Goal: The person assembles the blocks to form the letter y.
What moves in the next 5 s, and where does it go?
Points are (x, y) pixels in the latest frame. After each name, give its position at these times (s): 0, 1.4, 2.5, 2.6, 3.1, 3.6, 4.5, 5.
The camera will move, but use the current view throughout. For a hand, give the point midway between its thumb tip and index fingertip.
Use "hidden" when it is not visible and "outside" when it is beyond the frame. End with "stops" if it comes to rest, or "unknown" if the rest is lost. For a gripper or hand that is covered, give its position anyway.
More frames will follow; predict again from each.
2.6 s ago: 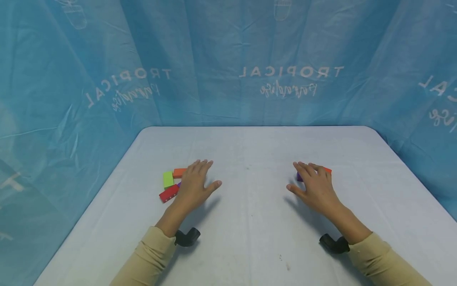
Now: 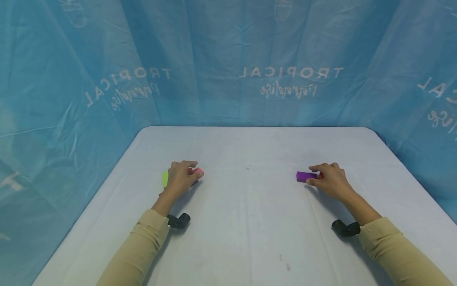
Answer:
small pink block: (199, 172) (199, 173) (213, 172) (215, 172) (226, 175) (236, 180) (247, 184) (250, 186)
purple rectangular block: (306, 177) (306, 177) (302, 176) (301, 175) (296, 174) (288, 174) (278, 176) (274, 178)
left hand: (195, 168) (194, 172) (208, 171) (211, 171) (221, 173) (231, 179) (242, 184) (245, 185)
right hand: (303, 174) (304, 177) (300, 175) (299, 175) (293, 173) (286, 173) (274, 175) (270, 176)

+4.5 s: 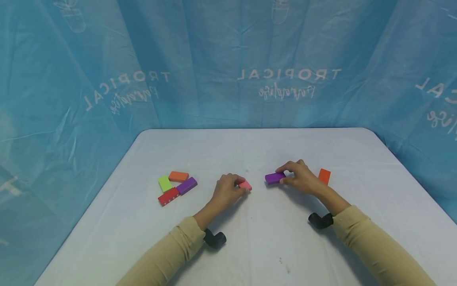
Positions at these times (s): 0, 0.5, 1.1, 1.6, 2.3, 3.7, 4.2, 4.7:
purple rectangular block: (275, 178) (271, 180) (267, 182) (266, 182) (266, 183) (266, 183) (265, 182) (263, 180)
right hand: (273, 176) (269, 178) (264, 179) (263, 180) (266, 177) (264, 179) (263, 178) (261, 175)

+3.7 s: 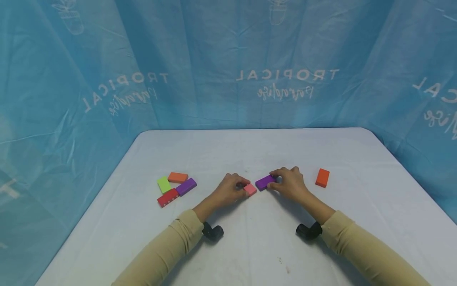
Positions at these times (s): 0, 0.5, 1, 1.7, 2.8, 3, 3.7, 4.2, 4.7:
left hand: (244, 188) (245, 188) (246, 187) (246, 185) (248, 179) (251, 177) (255, 178) stops
right hand: (263, 180) (262, 178) (260, 175) (259, 173) (266, 169) (272, 168) (295, 168) (307, 169) (313, 173)

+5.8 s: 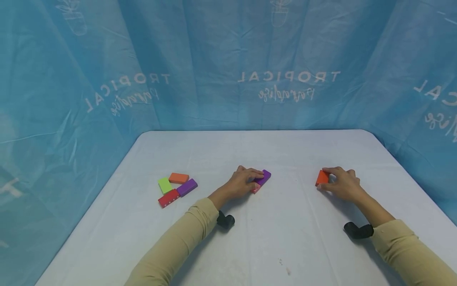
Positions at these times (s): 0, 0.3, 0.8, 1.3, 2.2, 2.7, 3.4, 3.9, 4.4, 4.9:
orange rectangular block: (322, 178) (318, 176) (305, 171) (296, 166) (282, 164) (280, 165) stops
right hand: (315, 178) (311, 175) (300, 170) (291, 166) (277, 164) unknown

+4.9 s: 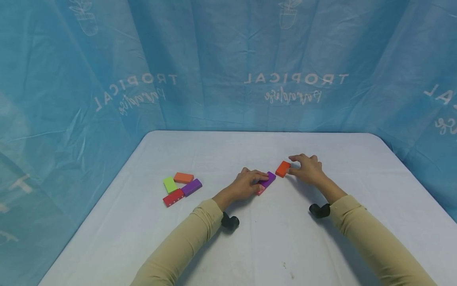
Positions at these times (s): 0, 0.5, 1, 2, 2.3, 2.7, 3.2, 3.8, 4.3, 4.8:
left hand: (261, 183) (260, 183) (260, 183) (261, 183) (261, 182) (261, 182) (250, 176) (231, 176) (221, 185) (209, 188)
right hand: (283, 164) (279, 167) (277, 166) (275, 168) (275, 167) (275, 166) (267, 169) (264, 174) stops

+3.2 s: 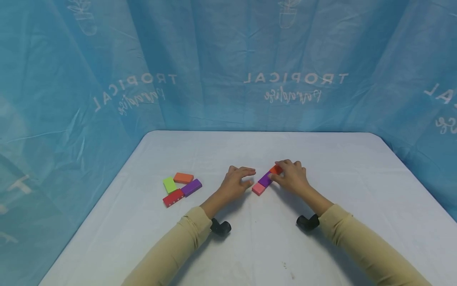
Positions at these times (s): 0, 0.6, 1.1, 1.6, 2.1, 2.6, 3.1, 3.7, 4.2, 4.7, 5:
red block with white dots: (174, 198) (174, 198) (174, 198) (174, 198) (174, 198) (174, 198) (173, 197) (173, 197) (180, 192) (200, 185) (213, 180)
left hand: (250, 176) (231, 176) (221, 185) (209, 188) (181, 191) (167, 195) (166, 199) (166, 199) (172, 193) (191, 185) (205, 180)

